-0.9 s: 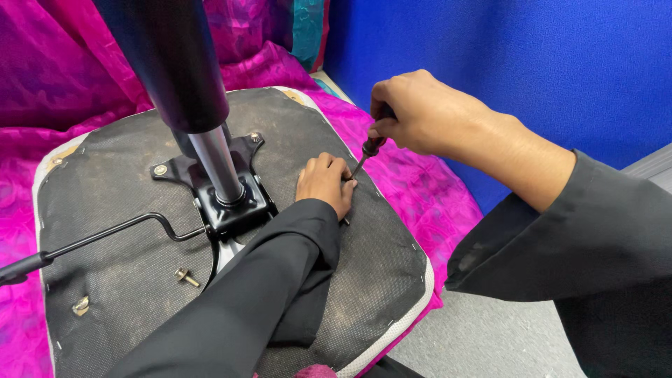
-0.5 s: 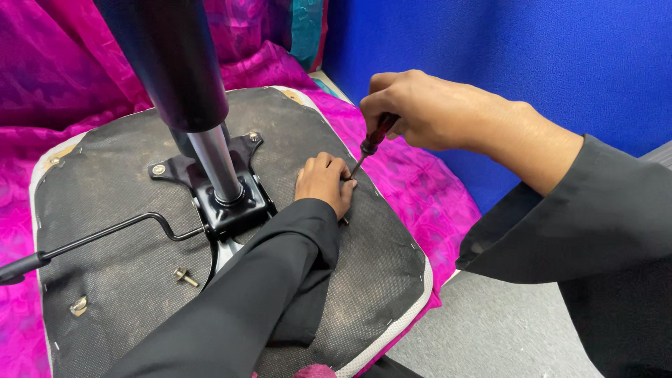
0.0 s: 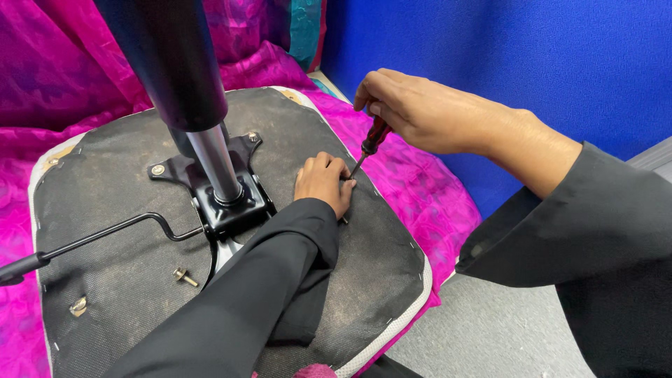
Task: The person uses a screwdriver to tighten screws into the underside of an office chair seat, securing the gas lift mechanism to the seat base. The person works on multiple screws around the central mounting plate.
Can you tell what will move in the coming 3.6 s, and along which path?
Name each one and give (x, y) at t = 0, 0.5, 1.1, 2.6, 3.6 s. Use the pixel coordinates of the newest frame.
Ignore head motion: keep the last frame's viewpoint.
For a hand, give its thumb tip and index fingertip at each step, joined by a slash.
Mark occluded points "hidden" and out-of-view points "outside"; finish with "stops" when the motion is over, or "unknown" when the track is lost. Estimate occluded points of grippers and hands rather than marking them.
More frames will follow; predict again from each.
right hand: (372, 109)/(361, 105) (372, 123)/(359, 120) (357, 108)/(368, 81) (366, 113)/(356, 91) (365, 103)/(356, 90)

